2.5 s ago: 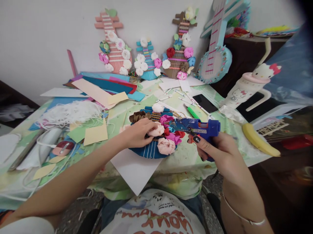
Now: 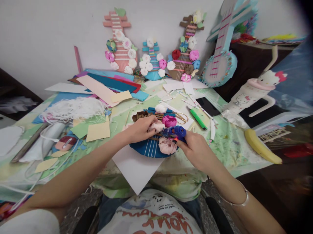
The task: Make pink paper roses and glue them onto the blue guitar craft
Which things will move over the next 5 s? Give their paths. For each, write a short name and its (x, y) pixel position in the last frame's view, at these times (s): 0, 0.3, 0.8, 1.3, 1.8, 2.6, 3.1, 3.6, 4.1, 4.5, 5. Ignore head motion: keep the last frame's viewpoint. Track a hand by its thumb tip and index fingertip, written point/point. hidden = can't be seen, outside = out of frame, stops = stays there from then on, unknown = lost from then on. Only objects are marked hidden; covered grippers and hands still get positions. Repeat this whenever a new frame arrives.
blue guitar craft with paper flowers: (155, 134) (155, 134) (157, 133) (157, 134) (157, 134) (157, 133) (156, 131) (154, 133) (145, 117) (145, 113) (145, 112)
blue hot glue gun: (176, 133) (178, 133) (181, 135) (189, 136) (202, 133) (218, 134) (228, 135) (231, 141) (223, 138) (223, 142) (223, 142)
pale pink paper rose: (158, 127) (158, 127) (160, 128) (161, 129) (162, 130) (161, 129) (158, 128) (158, 130) (152, 121) (153, 118) (154, 119)
left hand: (156, 130)/(157, 124) (156, 130)/(158, 124) (155, 132)/(161, 126) (157, 137)/(164, 134) (158, 138)/(165, 129) (157, 142)/(160, 136) (147, 146)/(155, 139) (140, 146)/(138, 143) (138, 138)/(138, 131) (137, 133)/(136, 127) (137, 137)/(136, 130)
right hand: (177, 139)/(179, 141) (179, 140)/(181, 142) (182, 141)/(182, 142) (187, 142)/(192, 147) (198, 140)/(196, 143) (214, 140)/(206, 141) (223, 138)/(213, 137) (225, 143)/(233, 143) (226, 138)/(239, 132) (166, 130)/(161, 120) (158, 122)/(155, 117)

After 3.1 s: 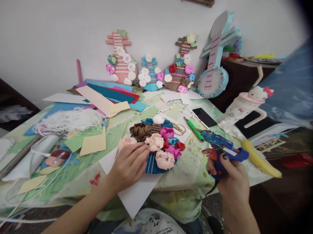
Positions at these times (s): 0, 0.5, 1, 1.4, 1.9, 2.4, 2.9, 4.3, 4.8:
blue guitar craft with paper flowers: (154, 146) (151, 147) (142, 130) (143, 125) (143, 125) (144, 123) (142, 129) (162, 130) (160, 130)
blue hot glue gun: (225, 150) (229, 154) (221, 151) (221, 157) (221, 157) (221, 157) (221, 157) (228, 153) (218, 155)
pale pink paper rose: (155, 142) (155, 143) (149, 134) (151, 130) (151, 133) (155, 132) (153, 134) (155, 147) (155, 145)
left hand: (144, 162)/(152, 154) (136, 161)/(135, 157) (135, 153)/(135, 144) (133, 147)/(133, 140) (133, 151)/(133, 143) (134, 153)/(132, 143) (133, 146)/(130, 140) (144, 145)/(154, 144) (148, 147)/(153, 141)
right hand: (220, 154)/(211, 152) (223, 156)/(231, 155) (223, 151)/(235, 144) (163, 145)/(158, 135) (155, 136)/(152, 132) (159, 134)/(156, 131) (171, 135)/(167, 129) (225, 159)/(231, 159) unknown

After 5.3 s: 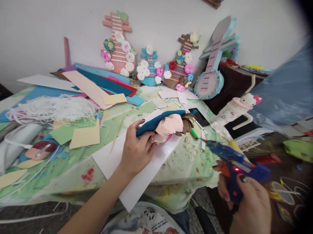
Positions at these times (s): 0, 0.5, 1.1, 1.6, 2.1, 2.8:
blue hot glue gun: (200, 154) (185, 157) (175, 160) (175, 154) (178, 152) (179, 152)

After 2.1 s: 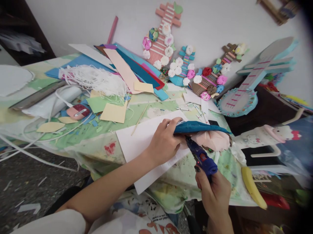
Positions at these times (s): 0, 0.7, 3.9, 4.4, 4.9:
blue guitar craft with paper flowers: (202, 133) (201, 132) (192, 119) (198, 122) (177, 113)
blue hot glue gun: (203, 159) (204, 159) hidden (247, 195) (234, 178)
pale pink paper rose: hidden hidden (184, 131) (186, 131) (174, 117)
left hand: (180, 138)/(181, 140) (179, 138)/(182, 140) (175, 126)/(172, 130) (176, 129)/(177, 126) (164, 107)/(162, 101)

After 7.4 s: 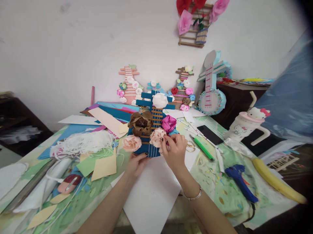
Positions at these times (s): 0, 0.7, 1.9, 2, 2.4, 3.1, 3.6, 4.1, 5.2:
pale pink paper rose: (157, 137) (157, 137) (159, 137) (159, 137) (158, 137) (158, 137) (153, 137) (152, 136) (150, 131)
right hand: (165, 140)/(164, 137) (165, 143)/(163, 135) (164, 143)/(162, 134) (164, 142)/(162, 134) (163, 139)/(162, 133) (167, 140)/(164, 133) (174, 140)/(173, 132) (172, 151)/(169, 138) (173, 145)/(169, 141)

